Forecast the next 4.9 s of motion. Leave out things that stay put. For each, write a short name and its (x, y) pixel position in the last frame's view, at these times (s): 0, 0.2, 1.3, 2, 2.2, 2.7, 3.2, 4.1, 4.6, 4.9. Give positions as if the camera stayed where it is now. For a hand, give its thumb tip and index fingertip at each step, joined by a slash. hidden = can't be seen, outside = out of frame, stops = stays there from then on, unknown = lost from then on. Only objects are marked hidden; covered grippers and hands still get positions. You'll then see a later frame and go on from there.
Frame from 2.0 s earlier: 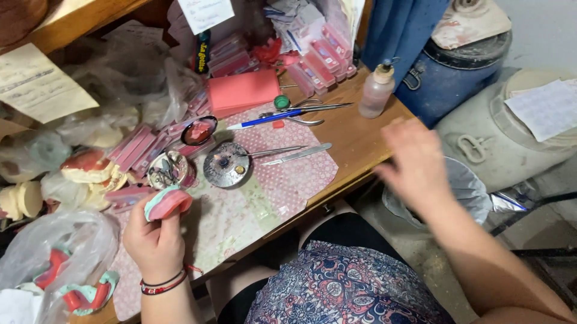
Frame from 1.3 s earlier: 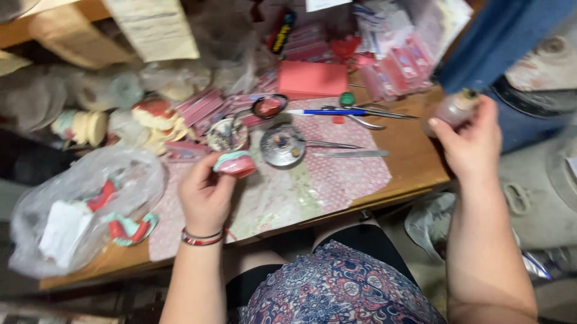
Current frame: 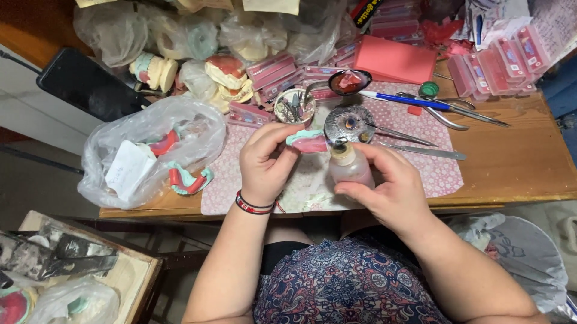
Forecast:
teal dental cast with pink wax rim: (307, 141) (296, 142) (267, 135) (266, 140) (267, 142) (275, 148) (276, 149) (271, 149) (269, 154) (267, 152)
plastic alcohol torch bottle: (350, 167) (348, 166) (316, 170) (305, 164) (305, 161) (307, 156) (298, 164) (304, 171) (298, 176) (302, 177)
left hand: (299, 138)/(301, 125) (294, 140)/(292, 126) (265, 142)/(256, 121) (270, 160)/(241, 125) (275, 162)/(243, 129) (285, 168)/(253, 137) (289, 167)/(256, 131) (290, 168)/(252, 136) (290, 169)/(251, 140) (287, 168)/(247, 138)
right hand: (334, 187)/(350, 148) (333, 189)/(350, 148) (301, 190)/(320, 148) (294, 180)/(312, 144) (295, 179)/(312, 140) (297, 174)/(313, 139) (286, 187)/(300, 147) (296, 194)/(307, 154) (290, 198)/(298, 158) (296, 197)/(304, 159)

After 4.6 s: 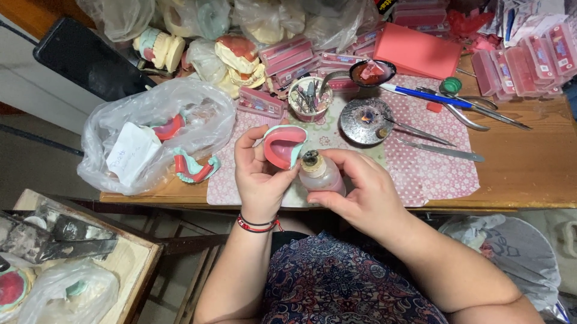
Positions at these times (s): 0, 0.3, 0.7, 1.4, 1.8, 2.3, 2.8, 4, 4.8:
teal dental cast with pink wax rim: (284, 147) (282, 144) (286, 145) (284, 142) (289, 144) (287, 144) (287, 144) (306, 138) (319, 139)
plastic alcohol torch bottle: (320, 174) (324, 175) (322, 158) (333, 161) (328, 152) (329, 159) (411, 148) (561, 134) (561, 134)
thin metal wax spatula: (422, 134) (422, 134) (422, 134) (422, 134) (422, 134) (422, 134) hidden (411, 125) (415, 117)
left hand: (305, 163)/(266, 130) (302, 162)/(261, 128) (305, 163)/(268, 126) (303, 163)/(265, 124) (303, 164)/(269, 123) (304, 166)/(268, 126) (307, 165)/(271, 126) (318, 162)/(292, 120) (318, 159)/(312, 119)
right hand: (307, 195)/(318, 154) (312, 193)/(324, 154) (308, 172)/(324, 134) (321, 175)/(337, 142) (316, 172)/(333, 132) (316, 179)/(333, 136) (391, 164)/(420, 137) (430, 138)/(426, 139) (414, 122)/(403, 112)

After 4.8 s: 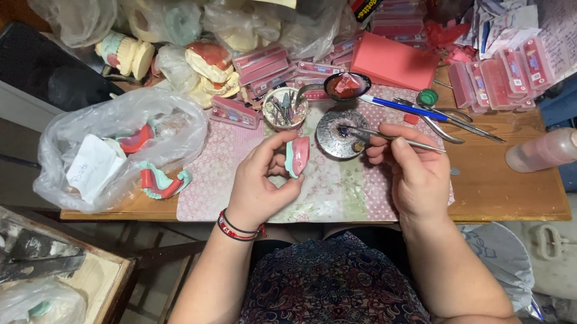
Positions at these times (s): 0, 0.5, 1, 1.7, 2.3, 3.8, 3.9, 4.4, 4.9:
teal dental cast with pink wax rim: (297, 157) (300, 159) (303, 164) (303, 164) (289, 155) (181, 190) (213, 184) (231, 170) (225, 175)
thin metal wax spatula: (395, 139) (396, 145) (363, 178) (393, 157) (414, 120) (409, 144) stops
left hand: (297, 177)/(289, 136) (300, 181)/(295, 139) (300, 184)/(298, 143) (299, 185)/(297, 144) (300, 176)/(285, 135) (179, 199)/(180, 177) (208, 193)/(218, 175) (228, 193)/(243, 171) (207, 198)/(227, 184)
right hand: (395, 141)/(384, 129) (401, 144)/(385, 136) (370, 186)/(356, 177) (397, 162)/(379, 147) (417, 123)/(411, 114) (226, 285)/(213, 281) (250, 216)/(235, 215) (259, 165)/(241, 165) (253, 170)/(238, 177)

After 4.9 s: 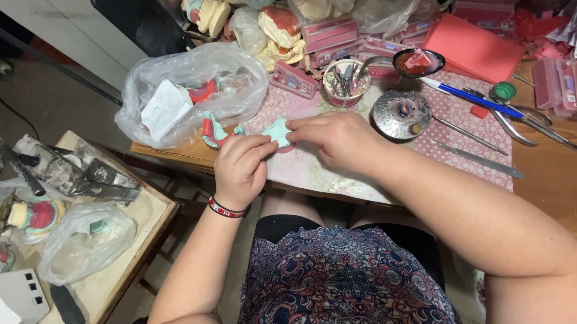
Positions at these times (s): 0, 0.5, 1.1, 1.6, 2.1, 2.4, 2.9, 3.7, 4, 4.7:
teal dental cast with pink wax rim: (279, 135) (279, 135) (280, 135) (279, 136) (282, 137) (283, 133) (305, 149) (308, 158) (306, 161) (301, 139)
left hand: (258, 153)/(278, 144) (257, 152)/(278, 145) (256, 153)/(278, 145) (256, 153)/(278, 145) (291, 147)/(284, 115) (292, 141)/(288, 118) (277, 134)/(305, 149) (278, 140)/(310, 154) (277, 147)/(309, 157) (277, 146)/(295, 117)
right hand: (305, 135)/(289, 139) (306, 135)/(290, 140) (321, 134)/(289, 136) (322, 135)/(291, 136) (326, 125)/(290, 112) (322, 128)/(292, 114) (302, 157)/(296, 124) (306, 154)/(298, 128) (306, 156)/(296, 134) (320, 158)/(325, 107)

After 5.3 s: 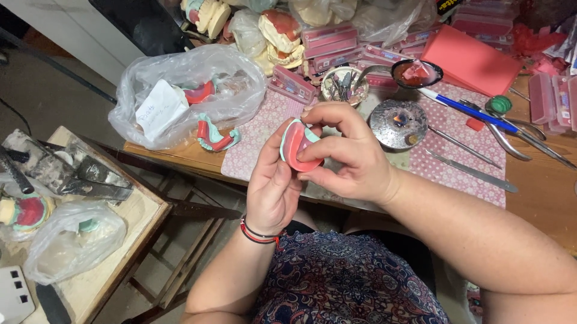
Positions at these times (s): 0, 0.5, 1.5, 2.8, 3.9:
teal dental cast with pink wax rim: (300, 147) (298, 145) (295, 154) (290, 154) (294, 161)
left hand: (282, 161)/(287, 121) (279, 162)/(283, 124) (268, 160)/(286, 125) (285, 178)/(275, 125) (297, 185)/(275, 143)
right hand: (299, 174)/(302, 159) (296, 178)/(300, 159) (300, 180)/(305, 162) (301, 190)/(298, 150) (302, 189)/(302, 167)

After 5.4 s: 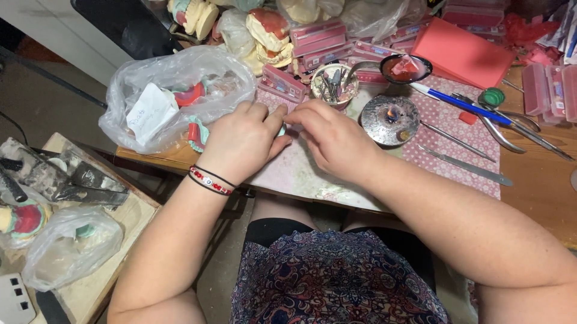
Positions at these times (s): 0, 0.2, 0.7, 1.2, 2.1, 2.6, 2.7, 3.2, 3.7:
teal dental cast with pink wax rim: (281, 130) (279, 125) (274, 128) (273, 129) (277, 132) (294, 155) stops
left hand: (285, 137)/(282, 109) (284, 135)/(278, 106) (258, 142)/(276, 137) (258, 141)/(277, 136) (264, 125)/(284, 114) (271, 132)/(302, 139) (271, 133)/(301, 143) (271, 147)/(304, 146) (269, 150)/(301, 145)
right hand: (302, 130)/(289, 120) (302, 132)/(285, 122) (312, 136)/(284, 134) (312, 138)/(284, 136) (290, 144)/(282, 110) (290, 149)/(275, 119) (289, 150)/(275, 124) (294, 147)/(283, 131) (290, 148)/(278, 130)

